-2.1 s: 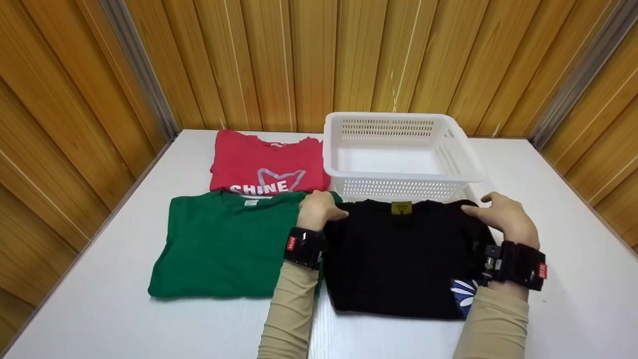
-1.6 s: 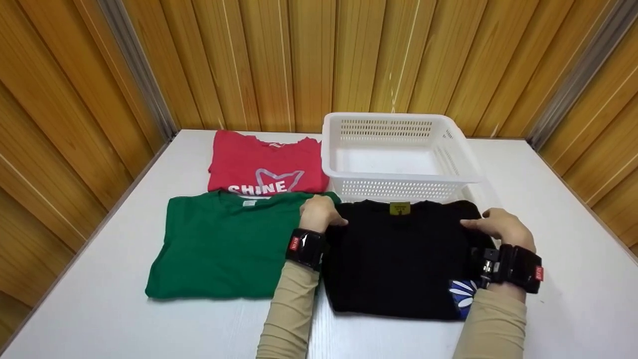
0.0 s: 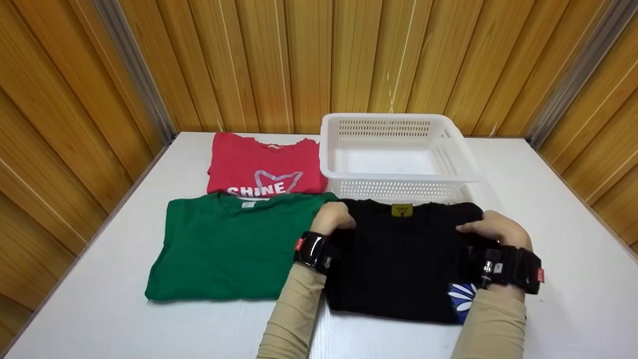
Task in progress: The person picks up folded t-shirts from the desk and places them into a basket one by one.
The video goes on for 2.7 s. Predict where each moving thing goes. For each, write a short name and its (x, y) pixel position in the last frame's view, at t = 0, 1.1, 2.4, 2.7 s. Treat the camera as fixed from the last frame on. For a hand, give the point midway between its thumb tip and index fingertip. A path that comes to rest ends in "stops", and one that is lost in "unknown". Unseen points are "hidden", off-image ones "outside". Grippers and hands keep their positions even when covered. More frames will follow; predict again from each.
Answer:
black t-shirt with daisy print: (413, 260) (416, 250) (418, 238) (419, 231)
right hand: (472, 236) (471, 216) (480, 205) (485, 203)

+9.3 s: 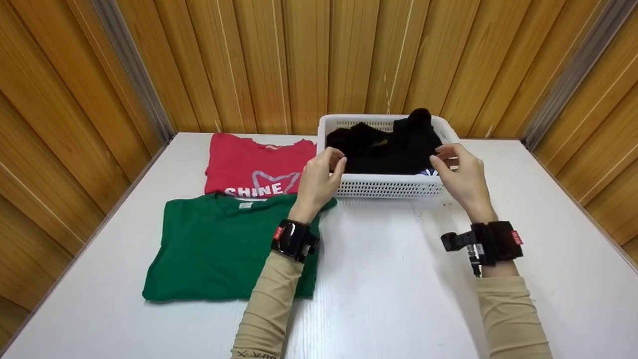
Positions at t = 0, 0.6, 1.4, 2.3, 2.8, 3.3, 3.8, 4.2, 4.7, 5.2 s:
left hand: (350, 161) (332, 168) (278, 170) (223, 193) (198, 213) (190, 227) (191, 230) (198, 229) (205, 231) (209, 230)
right hand: (440, 156) (413, 173) (366, 193) (333, 213) (325, 226) (320, 239) (316, 242) (313, 241) (309, 246) (305, 242)

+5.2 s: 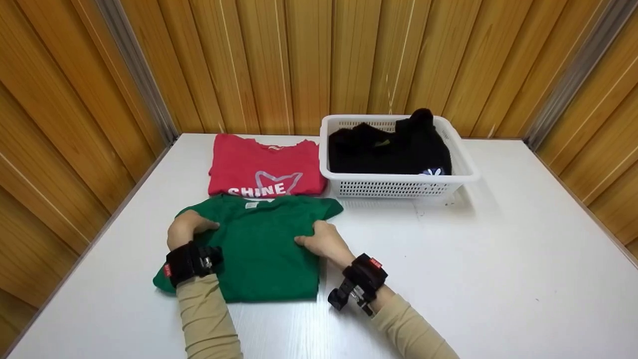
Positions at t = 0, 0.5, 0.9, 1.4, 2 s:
green t-shirt: (247, 249) (249, 249) (252, 248) (255, 240) (258, 222)
left hand: (213, 229) (215, 226) (208, 225) (203, 215) (198, 197)
right hand: (308, 241) (311, 242) (312, 237) (311, 225) (320, 206)

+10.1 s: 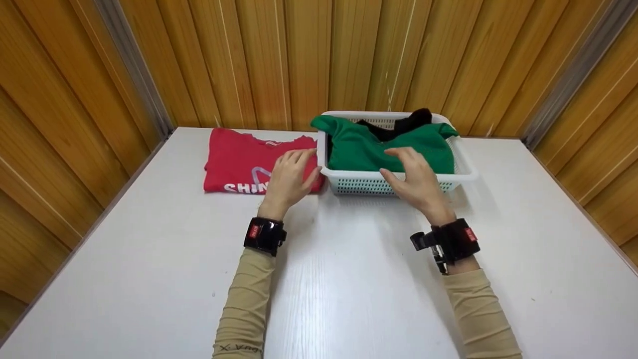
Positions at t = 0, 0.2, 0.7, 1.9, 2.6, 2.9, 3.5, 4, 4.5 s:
red SHINE t-shirt: (263, 164) (263, 164) (263, 164) (264, 182) (264, 191) (265, 192) (266, 209) (268, 214) (267, 215)

